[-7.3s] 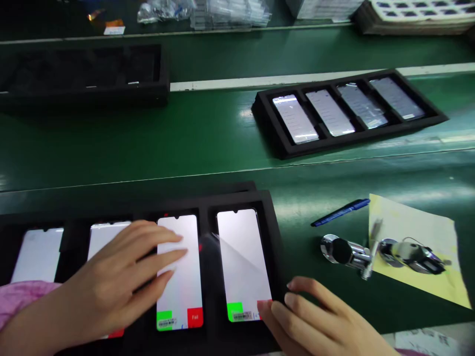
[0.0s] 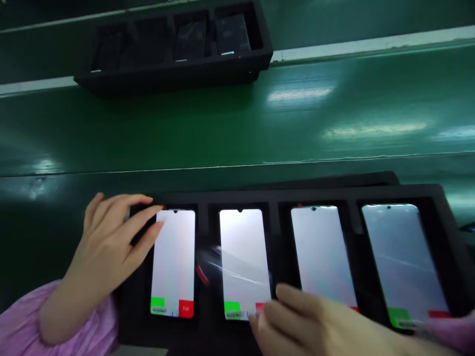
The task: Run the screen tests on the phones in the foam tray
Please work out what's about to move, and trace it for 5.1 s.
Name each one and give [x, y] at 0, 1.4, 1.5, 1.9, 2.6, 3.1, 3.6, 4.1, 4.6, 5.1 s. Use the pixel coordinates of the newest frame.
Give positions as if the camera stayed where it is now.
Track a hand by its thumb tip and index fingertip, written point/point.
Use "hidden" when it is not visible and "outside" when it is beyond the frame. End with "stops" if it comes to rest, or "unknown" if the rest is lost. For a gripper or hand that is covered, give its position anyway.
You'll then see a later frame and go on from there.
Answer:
clear screen film with barcode label: [234, 271] [241, 262] [245, 268] stops
clear screen film with barcode label: [174, 263] [174, 263] [174, 263] [85, 337] [169, 218] [192, 188] [184, 204] [161, 285] [171, 283] [171, 283]
left hand: [156, 227]/[166, 216] [151, 337]/[160, 344] outside [75, 307]/[78, 322] [137, 214]/[146, 207] [138, 215]/[142, 192] [131, 221]/[138, 197] [107, 260]/[119, 233] [151, 347]/[151, 343] [201, 329]/[203, 319]
right hand: [262, 322]/[260, 320] [254, 306]/[247, 302] unknown

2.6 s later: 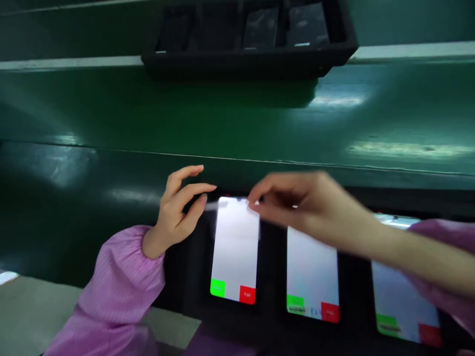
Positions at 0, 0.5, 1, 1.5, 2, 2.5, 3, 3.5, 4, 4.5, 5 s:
clear screen film with barcode label: [235, 206] [259, 178] [254, 193] [232, 268] [245, 272] stops
left hand: [201, 197]/[213, 191] [203, 198]/[207, 176] [200, 203]/[205, 180] [188, 236]/[199, 212] [206, 330]/[223, 326] [261, 323]/[279, 313] [308, 282]/[297, 243] [308, 280]/[287, 238] [218, 251]/[209, 226] [229, 289]/[202, 243] [232, 315]/[223, 278]
right hand: [251, 212]/[251, 216] [273, 175]/[280, 178] [276, 207]/[281, 206] [264, 335]/[245, 303] outside outside [465, 312]/[443, 266] outside outside outside outside

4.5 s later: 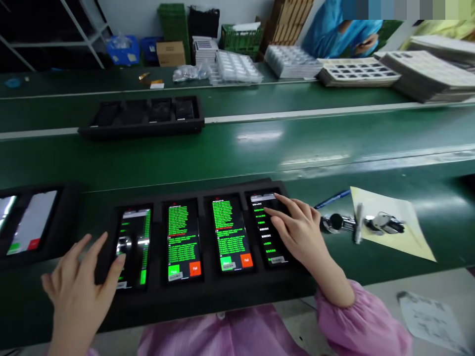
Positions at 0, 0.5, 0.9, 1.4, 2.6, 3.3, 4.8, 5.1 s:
left hand: [116, 256]/[105, 236] [128, 284]/[120, 256] [130, 286]/[122, 259] [132, 286]/[123, 259] [106, 306]/[112, 281] [173, 243]/[171, 226] [117, 280]/[106, 265] [115, 288]/[104, 271]
right hand: [275, 217]/[264, 210] [293, 237]/[277, 226] [295, 255]/[276, 247] [279, 226]/[267, 215] [283, 276]/[275, 259] [234, 238]/[234, 219] unknown

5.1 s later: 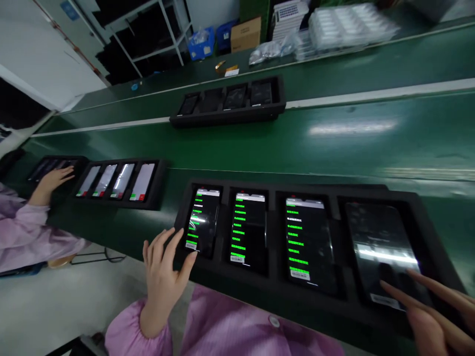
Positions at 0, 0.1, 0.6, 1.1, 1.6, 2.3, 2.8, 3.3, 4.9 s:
left hand: [190, 247]/[185, 231] [190, 249]/[184, 233] [203, 252]/[199, 235] [240, 250]/[237, 229] [236, 262]/[239, 246] [240, 264]/[242, 246] [241, 263]/[242, 246] [238, 262]/[241, 246] [186, 258]/[186, 241]

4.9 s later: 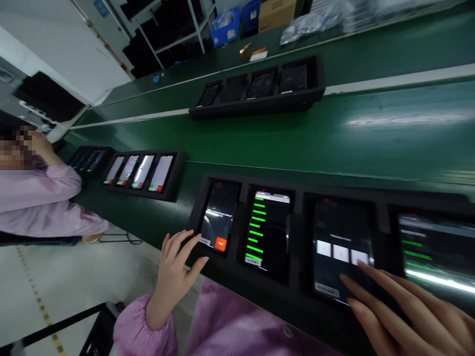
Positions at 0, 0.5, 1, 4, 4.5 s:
right hand: [347, 293]/[334, 269] [358, 280]/[350, 260] [355, 285]/[348, 258] outside outside/[431, 329]

